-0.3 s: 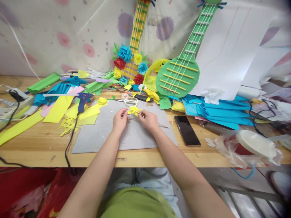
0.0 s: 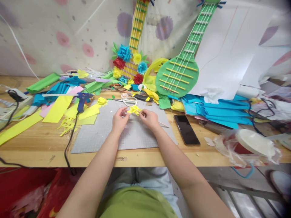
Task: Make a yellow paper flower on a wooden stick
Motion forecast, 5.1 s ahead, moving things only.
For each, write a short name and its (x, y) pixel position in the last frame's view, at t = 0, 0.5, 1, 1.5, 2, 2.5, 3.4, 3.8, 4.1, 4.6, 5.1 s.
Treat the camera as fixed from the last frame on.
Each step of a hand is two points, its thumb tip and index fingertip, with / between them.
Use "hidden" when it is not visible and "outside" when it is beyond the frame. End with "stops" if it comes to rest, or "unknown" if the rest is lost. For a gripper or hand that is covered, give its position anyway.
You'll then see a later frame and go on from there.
yellow paper flower: (134, 110) (135, 112) (136, 112) (135, 111) (136, 113) (137, 115) (134, 114) (132, 111) (131, 112) (134, 112) (134, 112)
left hand: (130, 113)/(128, 107) (132, 115)/(130, 108) (135, 116)/(132, 110) (131, 116)/(131, 110) (133, 118)/(132, 111) (133, 120)/(134, 112) (132, 118)/(129, 113) (130, 117)/(128, 109) (131, 116)/(129, 108) (132, 117)/(132, 114) (131, 116)/(132, 114)
right hand: (140, 114)/(140, 115) (140, 114)/(140, 117) (138, 114)/(139, 117) (140, 114)/(141, 116) (139, 113)/(141, 112) (142, 113)/(141, 112) (138, 116)/(138, 114) (135, 116)/(132, 115) (134, 117)/(131, 116) (137, 115)/(136, 116) (137, 117)/(132, 115)

